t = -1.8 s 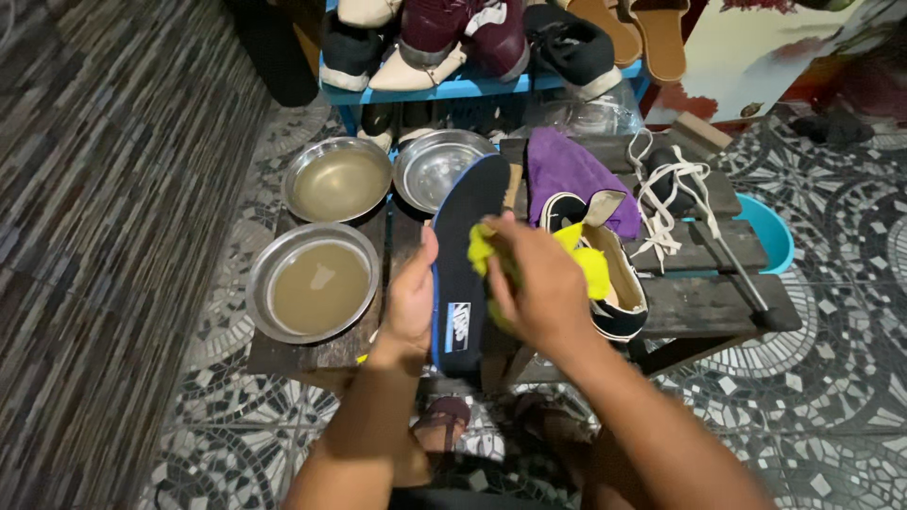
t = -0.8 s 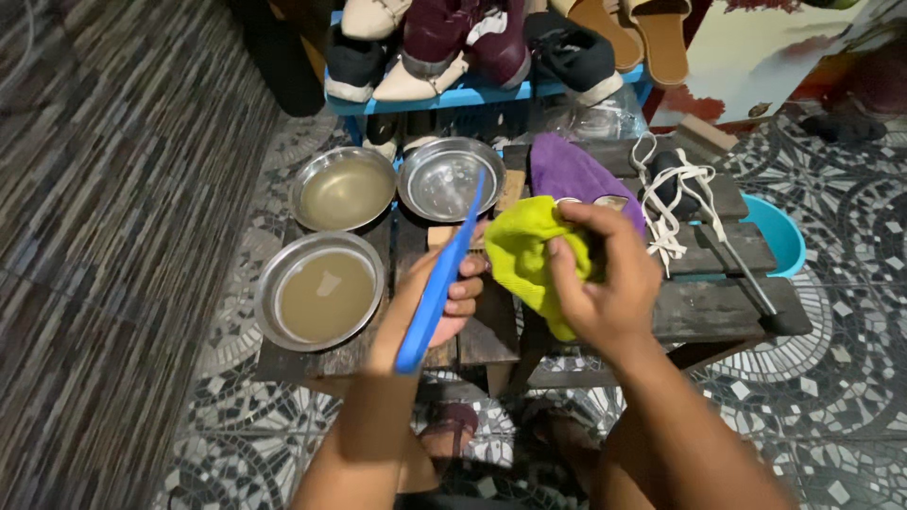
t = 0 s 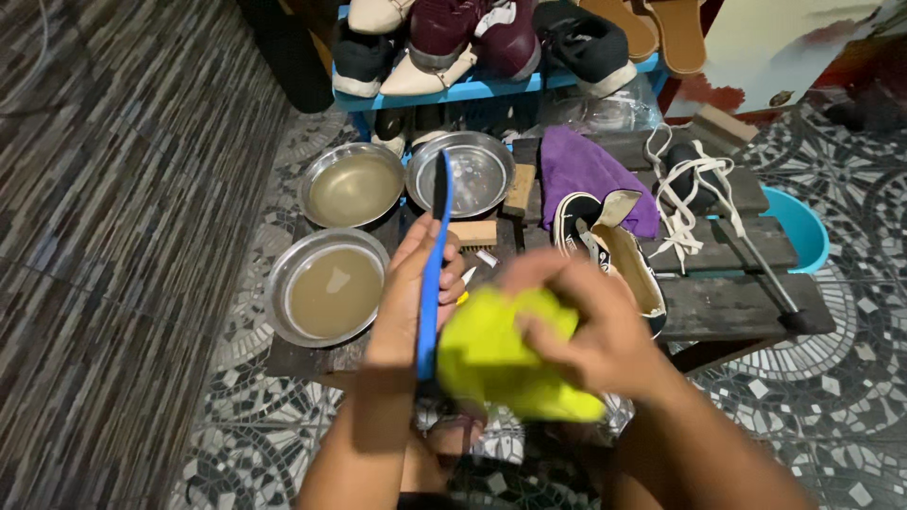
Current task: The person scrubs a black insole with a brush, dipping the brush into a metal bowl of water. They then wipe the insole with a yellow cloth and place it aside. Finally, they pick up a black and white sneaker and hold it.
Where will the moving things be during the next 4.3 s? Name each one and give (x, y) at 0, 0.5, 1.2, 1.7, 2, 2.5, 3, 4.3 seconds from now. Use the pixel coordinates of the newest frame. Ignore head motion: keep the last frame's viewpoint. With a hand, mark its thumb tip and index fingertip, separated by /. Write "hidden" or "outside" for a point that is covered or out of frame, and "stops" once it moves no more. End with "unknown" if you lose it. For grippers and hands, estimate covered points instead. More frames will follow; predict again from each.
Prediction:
black insole with blue underside: (434, 262) (441, 258) (414, 233) (423, 262) (410, 303) (388, 312) (395, 306) (385, 263)
yellow cloth: (510, 354) (557, 288) (695, 276) (667, 283) stops
wooden scrub brush: (469, 234) (469, 234) (469, 234) (469, 234) (469, 234) (469, 234) hidden (447, 159)
left hand: (439, 229)/(438, 223) (437, 223)/(434, 217) (402, 237)/(427, 198) (372, 224)/(440, 214) (373, 228)/(400, 178) (385, 241)/(447, 205) (356, 252)/(437, 210) (357, 226)/(392, 190)
right hand: (525, 322)/(506, 288) (550, 283)/(522, 254) (581, 266)/(581, 256) (459, 312)/(466, 290) (427, 345)/(428, 342) (441, 298)/(441, 303) (454, 262)/(454, 277) (466, 175)/(472, 152)

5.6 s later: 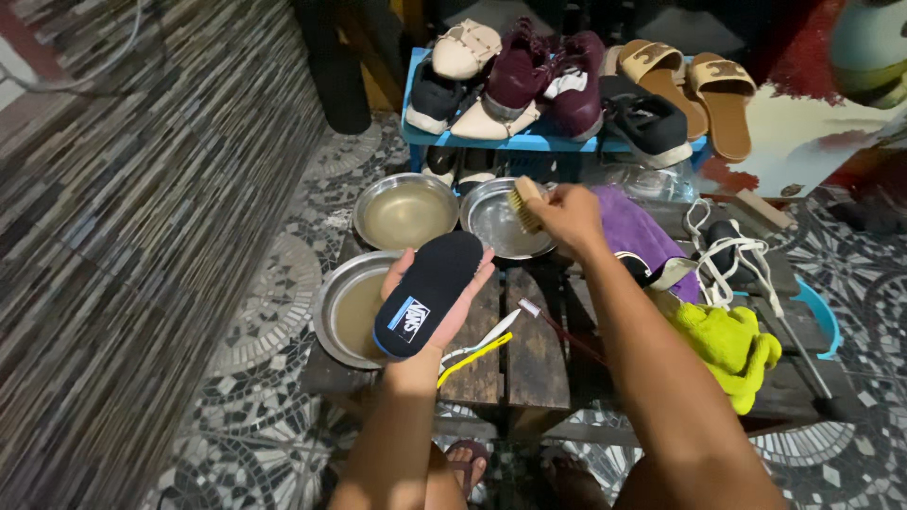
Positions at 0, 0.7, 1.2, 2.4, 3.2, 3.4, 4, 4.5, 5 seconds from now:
black insole with blue underside: (428, 295) (437, 298) (459, 315) (467, 323) (469, 321) (458, 318) (461, 320) (467, 318) (438, 299)
wooden scrub brush: (529, 203) (542, 185) (516, 261) (528, 298) (542, 269) (510, 308) (496, 319) (542, 259) (596, 225)
left hand: (412, 248)/(455, 234) (419, 255)/(463, 225) (451, 262)/(490, 242) (462, 274)/(499, 263) (464, 279)/(500, 264) (448, 265)/(484, 273) (462, 271)/(488, 277) (454, 284)/(484, 263) (420, 299)/(474, 232)
right hand: (527, 202)/(542, 209) (536, 194)/(545, 177) (518, 275)/(507, 245) (496, 330)/(491, 307) (532, 270)/(533, 249) (484, 337)/(487, 316) (468, 349)/(464, 324) (528, 258)/(534, 235) (643, 208)/(617, 194)

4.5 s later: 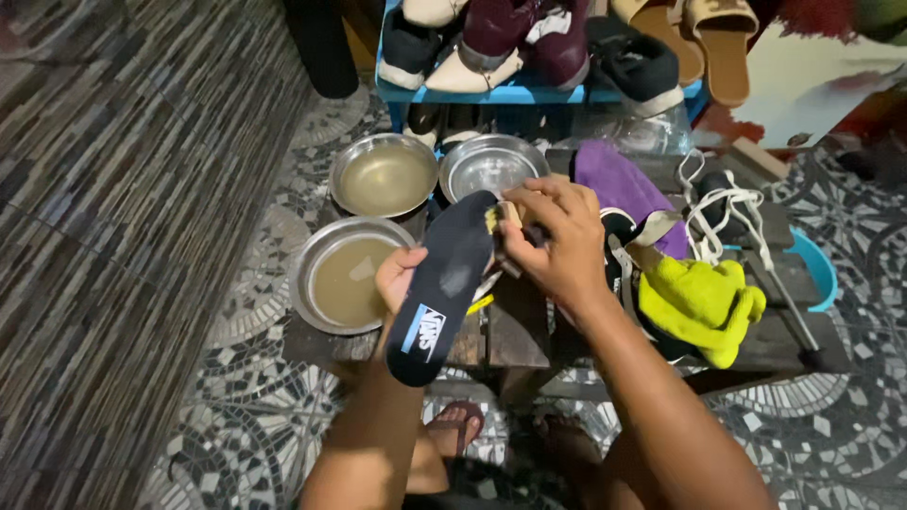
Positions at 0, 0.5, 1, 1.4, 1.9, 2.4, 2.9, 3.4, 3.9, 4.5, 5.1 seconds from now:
black insole with blue underside: (444, 286) (409, 266) (450, 263) (453, 254) (454, 253) (449, 252) (445, 253) (439, 248) (431, 242) (461, 268) (476, 271)
wooden scrub brush: (507, 221) (572, 184) (511, 143) (490, 156) (492, 165) (490, 165) (497, 118) (511, 147) (517, 157) (510, 201) (507, 212)
left hand: (428, 251)/(461, 229) (390, 267)/(445, 196) (431, 223)/(443, 188) (431, 207)/(440, 186) (431, 206)/(455, 198) (426, 206)/(451, 201) (418, 209)/(447, 196) (412, 207)/(427, 183) (405, 207)/(422, 177) (413, 223)/(474, 195) (463, 256)/(487, 215)
right hand: (499, 221)/(505, 197) (623, 164)/(597, 151) (509, 162)/(518, 134) (488, 171)/(499, 151) (491, 180)/(497, 161) (491, 180)/(498, 157) (502, 127)/(509, 124) (514, 138)/(522, 153) (504, 156)/(522, 171) (511, 215)/(504, 174) (523, 226)/(507, 205)

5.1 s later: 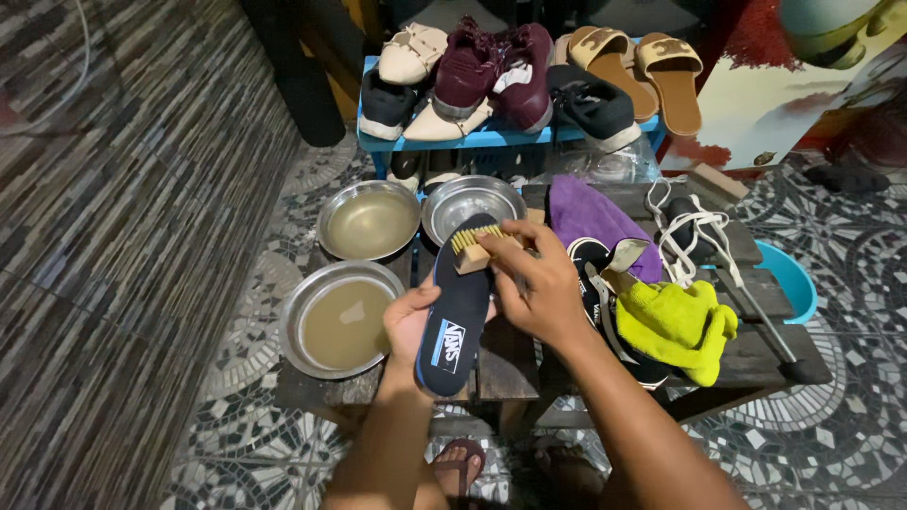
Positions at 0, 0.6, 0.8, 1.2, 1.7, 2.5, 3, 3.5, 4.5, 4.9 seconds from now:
black insole with blue underside: (456, 305) (471, 307) (469, 309) (471, 321) (474, 326) (471, 321) (474, 329) (489, 334) stops
wooden scrub brush: (479, 246) (494, 246) (497, 242) (499, 256) (514, 236) (517, 230) (487, 261) (483, 269) (503, 256) (526, 229)
left hand: (442, 291)/(463, 250) (451, 310)/(464, 258) (455, 312)/(472, 252) (454, 318)/(478, 254) (452, 328)/(485, 254) (445, 327)/(484, 250) (457, 323)/(490, 248) (470, 332)/(473, 252) (457, 332)/(470, 245) (463, 337)/(482, 246)
right hand: (495, 259)/(478, 241) (470, 278)/(513, 213) (477, 273)/(499, 235) (475, 279)/(483, 238) (485, 252)/(498, 221) (504, 237)/(516, 208) (468, 278)/(476, 244) (461, 293)/(466, 256) (488, 266)/(495, 243) (511, 238)/(525, 204)

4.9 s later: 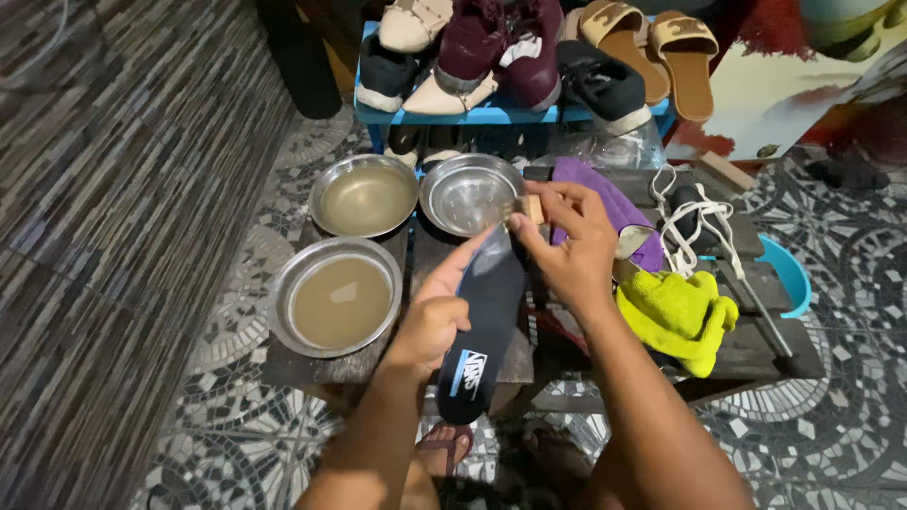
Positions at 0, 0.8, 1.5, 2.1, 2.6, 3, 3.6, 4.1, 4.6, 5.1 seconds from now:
black insole with blue underside: (483, 320) (477, 331) (471, 316) (465, 312) (459, 309) (451, 300) (477, 305) (464, 301) (470, 301) (464, 297)
wooden scrub brush: (529, 213) (480, 259) (514, 219) (508, 233) (480, 276) (512, 226) (507, 220) (477, 257) (486, 253) (506, 227)
left hand: (458, 322)/(481, 229) (461, 325)/(476, 231) (445, 318)/(465, 222) (435, 314)/(456, 214) (450, 312)/(466, 207) (426, 309)/(442, 208) (450, 307)/(463, 215) (449, 321)/(461, 222) (451, 309)/(457, 223) (442, 313)/(456, 216)
right hand: (512, 221)/(528, 186) (465, 274)/(474, 239) (491, 236)/(505, 201) (491, 243)/(495, 218) (454, 307)/(461, 268) (497, 244)/(509, 212) (486, 238)/(498, 201) (463, 277)/(473, 247) (463, 280)/(470, 255) (495, 242)/(501, 208)

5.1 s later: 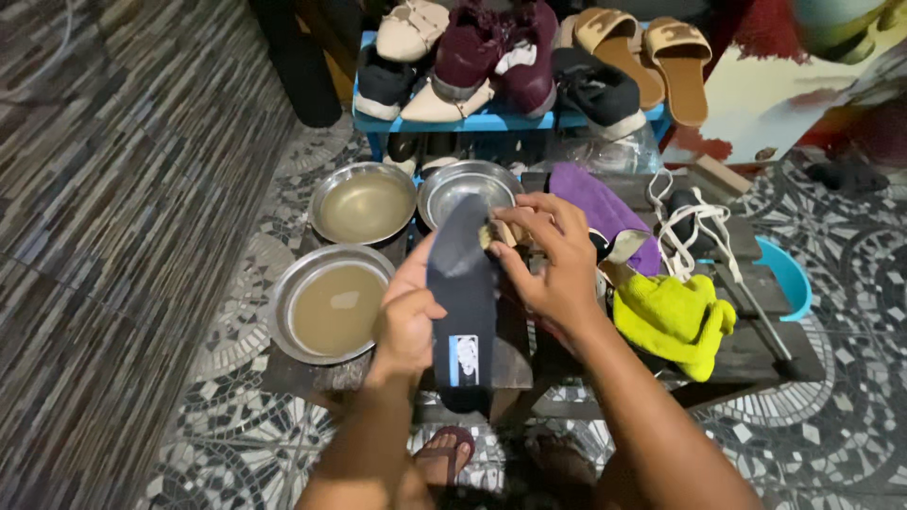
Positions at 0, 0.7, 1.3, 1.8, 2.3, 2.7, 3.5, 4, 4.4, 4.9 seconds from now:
black insole with blue underside: (462, 302) (452, 294) (446, 296) (444, 286) (468, 310) (467, 312) (475, 315) (462, 310) stops
wooden scrub brush: (503, 232) (482, 265) (467, 278) (516, 234) (492, 239) (471, 254) (507, 232) (470, 262) (498, 234) (474, 263)
left hand: (441, 317)/(454, 221) (435, 304)/(445, 219) (432, 304)/(450, 223) (418, 298)/(429, 216) (453, 310)/(471, 232) (445, 321)/(463, 232) (456, 334)/(484, 237) (443, 335)/(469, 232) (453, 342)/(480, 228) (451, 332)/(471, 227)
right hand: (492, 247)/(499, 213) (463, 291)/(465, 263) (446, 325)/(442, 301) (505, 251)/(509, 221) (463, 265)/(469, 245) (449, 288)/(450, 261) (483, 262)/(483, 235) (457, 299)/(455, 272) (487, 254)/(488, 219) (457, 308)/(457, 278)

